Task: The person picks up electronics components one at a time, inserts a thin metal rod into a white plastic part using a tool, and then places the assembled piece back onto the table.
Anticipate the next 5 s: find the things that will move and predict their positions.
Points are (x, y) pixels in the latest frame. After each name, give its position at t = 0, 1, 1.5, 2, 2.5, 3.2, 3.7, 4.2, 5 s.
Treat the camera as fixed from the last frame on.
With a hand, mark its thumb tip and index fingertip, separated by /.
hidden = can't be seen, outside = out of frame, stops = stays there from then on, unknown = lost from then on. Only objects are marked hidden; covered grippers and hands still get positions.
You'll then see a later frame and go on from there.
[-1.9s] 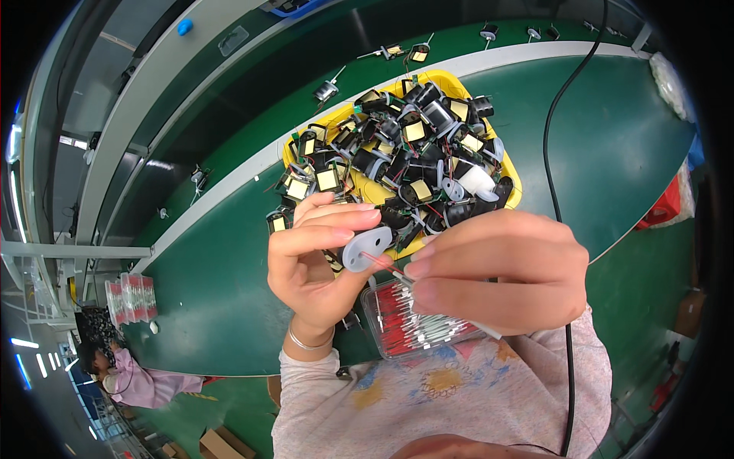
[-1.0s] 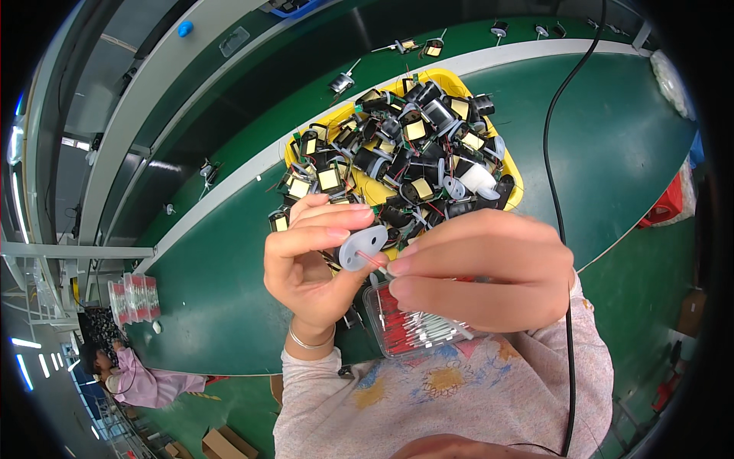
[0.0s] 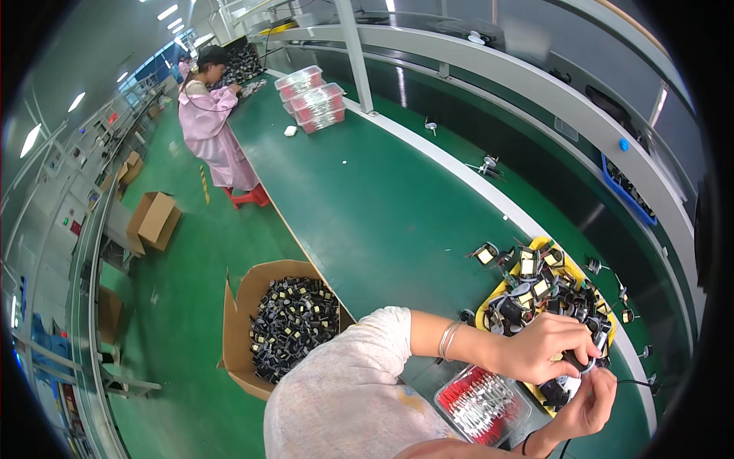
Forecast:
black component with white oval cap: (577, 361) (613, 338) (593, 245) (592, 220) stops
thin metal rod with red wires: (626, 348) (634, 353) (603, 249) (601, 223) stops
black component with white oval cap: hidden hidden hidden (541, 284) (586, 317) (561, 326) (565, 345) (565, 349) (573, 352)
thin metal rod with red wires: hidden hidden hidden hidden (613, 341) (591, 338) (592, 357) (601, 369) (594, 395)
left hand: (572, 376)/(576, 357) (576, 337)/(579, 323) (578, 240)/(583, 228) (533, 281)/(536, 284) (584, 307)/(585, 303) (558, 342)/(566, 324) (558, 364)/(570, 347) (557, 368)/(569, 354) (555, 380)/(584, 339)
right hand: (588, 375)/(596, 371) (596, 353)/(610, 336) (514, 382)/(526, 370) (497, 402)/(498, 398) (606, 351)/(603, 347) (594, 349)/(602, 346) (584, 355)/(596, 346) (594, 365)/(607, 360) (581, 387)/(604, 385)

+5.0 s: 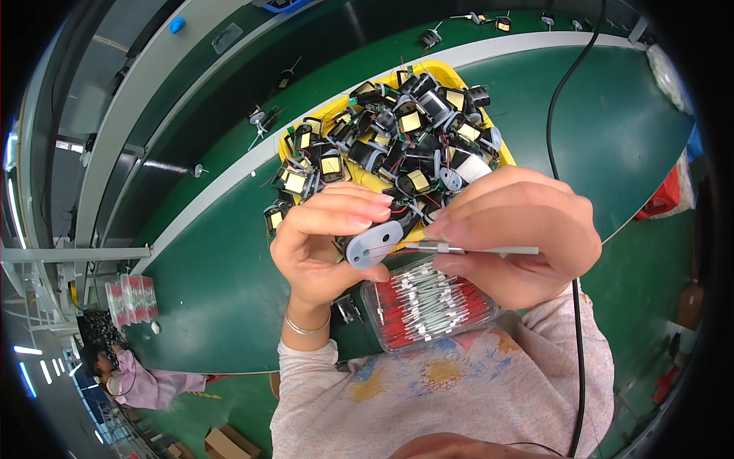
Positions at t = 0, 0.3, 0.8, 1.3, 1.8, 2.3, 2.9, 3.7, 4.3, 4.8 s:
black component with white oval cap: (367, 244) (366, 239) (361, 237) (356, 233) (351, 230) (353, 230) (352, 228) (349, 235) (348, 230) (349, 237)
thin metal rod with red wires: (464, 249) (459, 263) (424, 286) (409, 266) (399, 269) (417, 266) (395, 260) (397, 269) (393, 266) (418, 294)
right hand: (436, 256)/(451, 235) (433, 258)/(444, 241) (435, 282)/(435, 276) (439, 279)/(428, 266) (431, 281)/(420, 281) (430, 272)/(419, 262) (430, 273)/(417, 265) (435, 282)/(419, 277) (438, 294)/(421, 273) (445, 314)/(422, 280)

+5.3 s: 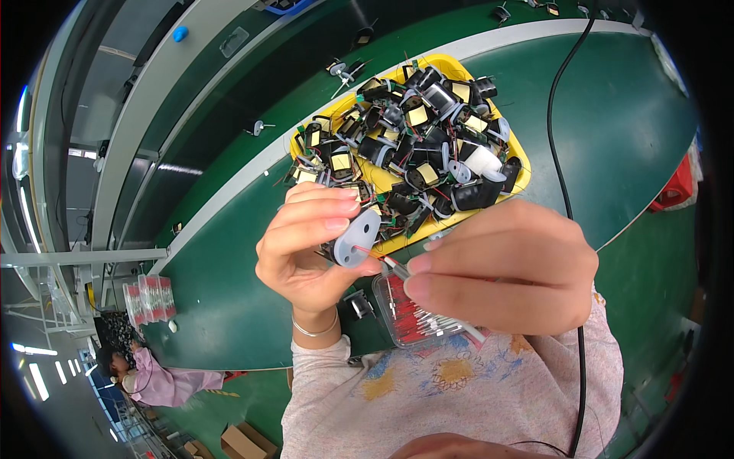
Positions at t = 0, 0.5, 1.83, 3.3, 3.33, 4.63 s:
black component with white oval cap: (352, 238) (352, 238) (346, 239) (355, 252) (355, 252) (365, 233)
thin metal rod with red wires: (413, 283) (410, 287) (405, 283) (402, 292) (402, 292) (398, 225)
right hand: (444, 291)/(428, 276) (441, 304)/(425, 283) (449, 312)/(430, 280) (432, 294)/(433, 294) (430, 294)/(433, 294) (432, 224)/(417, 221)

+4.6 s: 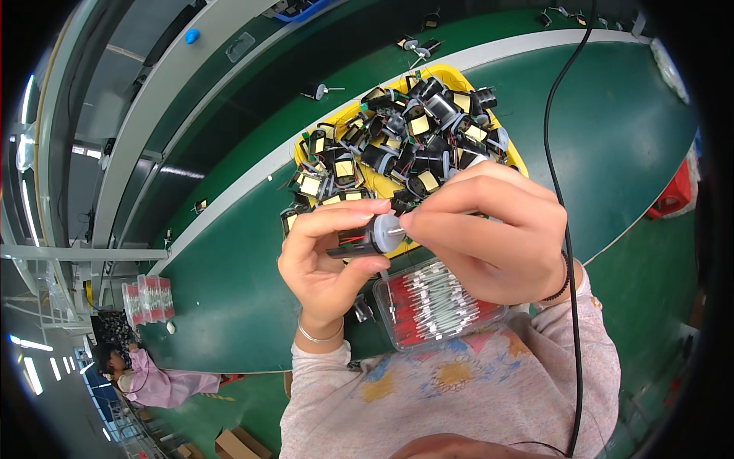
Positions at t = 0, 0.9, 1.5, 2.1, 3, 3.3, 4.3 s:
black component with white oval cap: (369, 236) (385, 262) (370, 179) (292, 108) stops
thin metal rod with red wires: (399, 232) (424, 179) (438, 148) (297, 89) stops
black component with white oval cap: hidden hidden hidden hidden (383, 186) (352, 196) (389, 251)
thin metal rod with red wires: hidden hidden hidden hidden (457, 206) (463, 189) (427, 187)
left hand: (399, 269)/(353, 215) (411, 266)/(370, 249) (374, 181)/(362, 163) (360, 152)/(347, 147) (406, 210)/(389, 148) (387, 219)/(355, 169) (409, 284)/(406, 230)
right hand: (434, 228)/(420, 224) (431, 260)/(414, 244) (396, 174)/(387, 153) (451, 291)/(443, 282) (450, 166)/(447, 151) (460, 149)/(455, 126) (421, 200)/(410, 178)

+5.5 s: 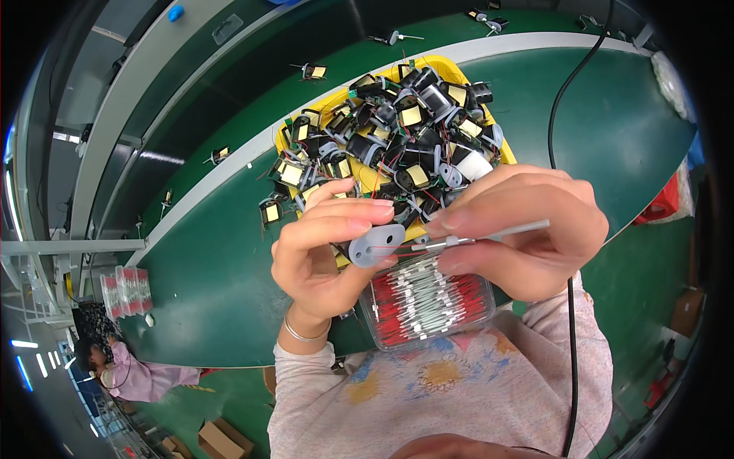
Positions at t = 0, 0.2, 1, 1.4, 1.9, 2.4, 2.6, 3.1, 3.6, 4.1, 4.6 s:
thin metal rod with red wires: (473, 239) (471, 256) (450, 292) (458, 280) (457, 286) (460, 286) (456, 286) (456, 281) (455, 275) (432, 276) (399, 234)
left hand: (401, 254)/(354, 224) (402, 252)/(357, 225) (394, 254)/(346, 231) (391, 249)/(346, 232) (391, 248)/(348, 235) (389, 248)/(346, 236) (391, 248)/(348, 236) (387, 246)/(345, 236) (389, 249)/(345, 238) (386, 248)/(347, 240) (385, 265)/(343, 234)
right hand: (438, 261)/(461, 221) (438, 272)/(459, 236) (427, 290)/(434, 267) (430, 290)/(435, 262) (426, 294)/(434, 263) stops

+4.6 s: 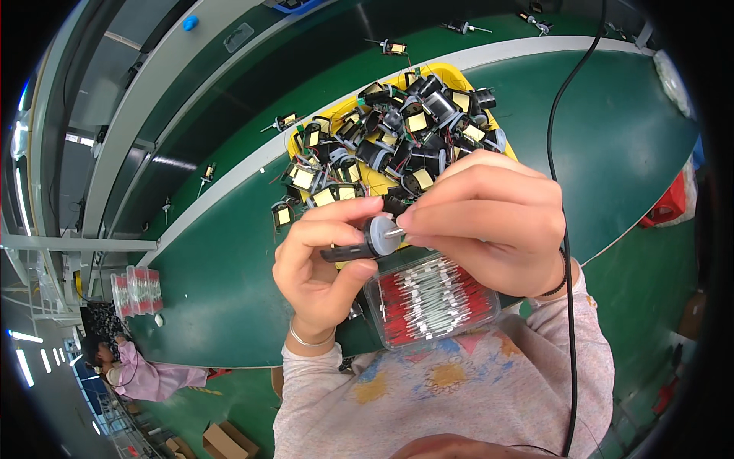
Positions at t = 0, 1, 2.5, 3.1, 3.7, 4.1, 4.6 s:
black component with white oval cap: (367, 239) (335, 260) (299, 95) stops
thin metal rod with red wires: (399, 232) hidden (321, 74) stops
black component with white oval cap: hidden hidden (331, 154) (323, 216) (365, 240) (362, 239) (363, 249)
thin metal rod with red wires: hidden hidden (423, 268) (402, 200) (405, 175) (408, 175) (470, 156)
left hand: (387, 262)/(348, 233) (388, 259)/(353, 247) (343, 153)/(339, 139) (326, 235)/(337, 183) (377, 271)/(395, 226) (379, 271)/(388, 221) (380, 275)/(389, 227)
right hand: (426, 233)/(417, 222) (410, 233)/(391, 226) (419, 262)/(422, 253) (410, 174)/(395, 172) (415, 166)/(404, 157) (399, 189)/(394, 170) (453, 168)/(471, 136)

